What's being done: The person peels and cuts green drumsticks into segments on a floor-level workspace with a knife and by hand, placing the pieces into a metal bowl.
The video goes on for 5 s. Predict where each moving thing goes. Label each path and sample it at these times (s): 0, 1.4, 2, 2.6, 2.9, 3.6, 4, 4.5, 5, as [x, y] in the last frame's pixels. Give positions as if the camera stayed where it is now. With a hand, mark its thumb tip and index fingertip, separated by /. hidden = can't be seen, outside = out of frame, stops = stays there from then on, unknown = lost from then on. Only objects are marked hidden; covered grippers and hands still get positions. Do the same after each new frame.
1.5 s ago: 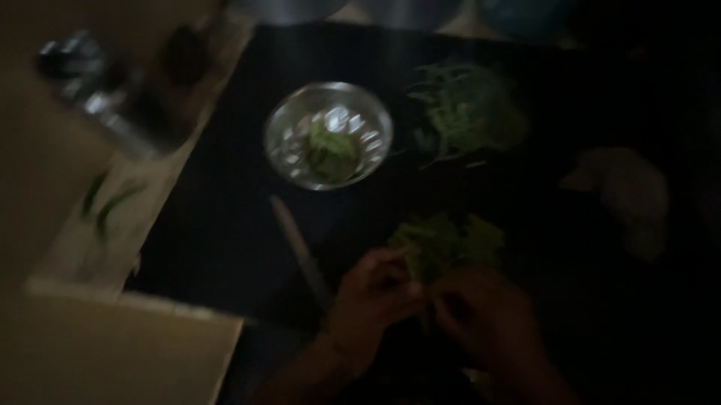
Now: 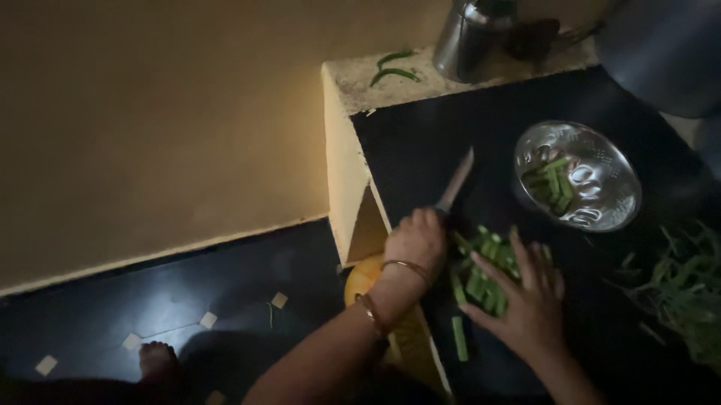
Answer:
blue-handled knife: [445, 204] [424, 281] [647, 314] stops
pile of cut drumstick pieces: [491, 270] [465, 169] stops
short green drumstick piece: hidden hidden [385, 283] [417, 274] [438, 276] [437, 274] [438, 273] [444, 273] [448, 272]
left hand: [435, 232]/[425, 219] [396, 320]/[389, 290] [393, 288]/[404, 280] [414, 269]/[414, 258] [435, 273]/[436, 258] [436, 274]/[432, 253] [436, 277]/[439, 255] [438, 268]/[452, 256] [441, 269]/[458, 255]
right hand: [462, 306]/[476, 250] [445, 291]/[444, 231] [639, 320]/[649, 321] [486, 236]/[467, 223] [446, 300]/[446, 273] [449, 294]/[451, 282] [449, 300]/[457, 281] [457, 297]/[461, 277] [458, 300]/[466, 280]

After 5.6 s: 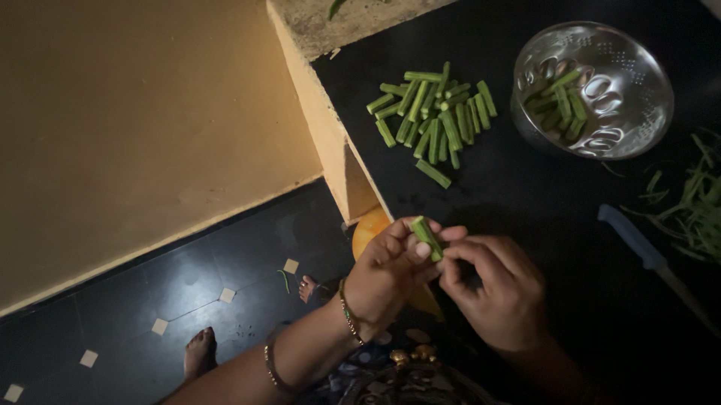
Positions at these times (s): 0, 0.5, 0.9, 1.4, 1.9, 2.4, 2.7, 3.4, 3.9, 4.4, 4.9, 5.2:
short green drumstick piece: [427, 239] [435, 249] [424, 240] [461, 219] hidden hidden hidden hidden hidden hidden hidden hidden
green drumstick piece: [433, 173] [433, 173] [433, 173] [433, 173] [431, 166] [430, 158] [428, 158] [428, 169] [429, 174] [429, 178] [436, 206] [439, 209]
left hand: [424, 240]/[436, 229] [433, 254]/[447, 232] [423, 245]/[431, 230] [455, 238]/[452, 217] [420, 202]/[441, 181] [430, 156]/[424, 142] [435, 163]/[420, 141] [426, 173]/[416, 138] [430, 177]/[423, 142] [430, 180]/[425, 146] [433, 208]/[440, 169] [431, 207]/[444, 170]
right hand: [444, 259]/[452, 248] [477, 238]/[484, 238] [575, 256]/[560, 246] [479, 241]/[475, 206] [469, 194]/[469, 174] [439, 186]/[441, 155] [438, 183]/[443, 155] [450, 188]/[451, 174] [451, 198]/[452, 181] [447, 195]/[456, 189] [636, 153]/[642, 153] [685, 231]/[679, 209]

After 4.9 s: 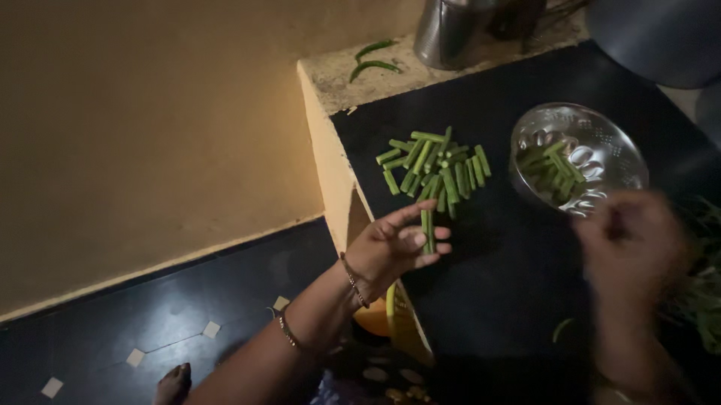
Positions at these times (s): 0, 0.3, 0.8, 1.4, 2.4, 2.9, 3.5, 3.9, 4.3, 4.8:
green drumstick piece: [428, 231] [431, 233] [439, 238] [452, 250] [441, 242] [448, 239] [447, 250] [444, 234] [444, 243] [427, 245]
left hand: [425, 234]/[433, 202] [424, 232]/[437, 203] [438, 242]/[442, 214] [446, 253]/[460, 226] [437, 243]/[441, 229] [445, 244]/[448, 223] [447, 249]/[457, 233] [440, 246]/[447, 222] [443, 243]/[446, 226] [418, 241]/[433, 227]
right hand: [598, 202]/[602, 202] [644, 274]/[639, 254] [452, 265]/[457, 247] [466, 263]/[481, 262] [452, 274]/[457, 255] [458, 264]/[466, 256] [509, 246]/[521, 244] [461, 274]/[463, 257] [453, 264]/[463, 253] [641, 248]/[650, 239]

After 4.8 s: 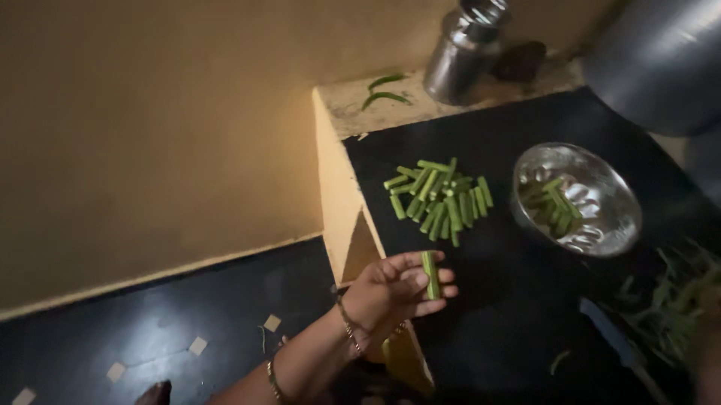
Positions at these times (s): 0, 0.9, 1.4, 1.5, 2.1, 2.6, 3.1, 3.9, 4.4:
green drumstick piece: [430, 276] [565, 197] hidden hidden hidden hidden hidden hidden hidden
thin green drumstick piece: [398, 207] [398, 207] [410, 210] [421, 216] [437, 265] [430, 265] [428, 275] [432, 280] [439, 285]
left hand: [423, 272]/[438, 258] [412, 283]/[410, 275] [391, 267]/[399, 256] [392, 259]/[398, 249] [413, 269]/[410, 250] [414, 263]/[414, 248] [423, 270]/[418, 251] [427, 278]/[427, 255] [434, 288]/[443, 262]
right hand: [640, 290]/[649, 282] [566, 221]/[599, 184] [406, 220]/[414, 209] [414, 226]/[420, 212] [436, 274]/[445, 264] [433, 278]/[435, 269] [435, 287]/[440, 278] [438, 289]/[445, 285] [447, 293]/[455, 284]

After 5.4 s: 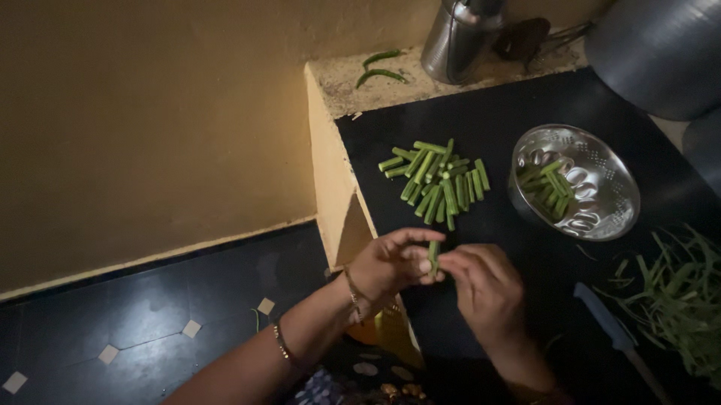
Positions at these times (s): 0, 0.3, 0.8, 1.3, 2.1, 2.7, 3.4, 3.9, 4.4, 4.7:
thin green drumstick piece: [434, 259] [433, 263] [437, 263] [433, 264] [433, 278] [431, 282] [433, 280] [430, 280] [434, 297] [425, 287]
left hand: [428, 266]/[436, 242] [426, 276]/[440, 246] [430, 265]/[445, 243] [428, 268]/[440, 244] [426, 281]/[440, 257] [418, 287]/[443, 263] [427, 284]/[440, 263] [426, 287]/[432, 267] [427, 304]/[440, 282] [421, 288]/[429, 269]
right hand: [445, 262]/[445, 257] [588, 239]/[593, 237] [534, 266]/[535, 255] [444, 289]/[450, 277] [440, 292]/[450, 292] [581, 264]/[598, 258] [460, 300]/[459, 278] [440, 304]/[450, 303] [458, 293]/[468, 290] [444, 310]/[441, 293]

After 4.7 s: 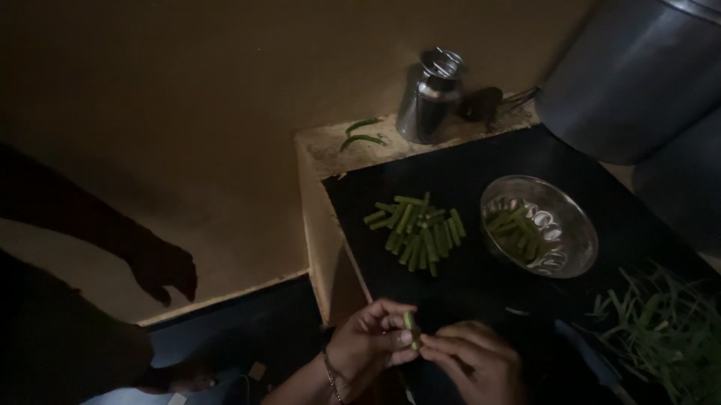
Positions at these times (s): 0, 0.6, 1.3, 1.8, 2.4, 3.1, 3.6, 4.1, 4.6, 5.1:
thin green drumstick piece: [411, 331] [416, 337] [410, 332] [417, 343] [416, 349] [402, 337] [404, 333] [417, 329] [406, 328] hidden
left hand: [407, 332]/[413, 313] [414, 341]/[417, 320] [409, 334]/[409, 314] [410, 347]/[421, 324] [408, 345]/[418, 328] [399, 329]/[407, 322] [381, 312]/[371, 328] [378, 303]/[414, 308] [373, 305]/[405, 299] [394, 291]/[410, 283]
right hand: [431, 352]/[427, 336] [428, 355]/[427, 334] [427, 351]/[429, 342] [499, 321]/[510, 313] [530, 320]/[534, 309] [562, 384]/[559, 373] [429, 311]/[427, 288] [456, 317]/[459, 279] [595, 309]/[544, 264] [467, 273]/[455, 261]

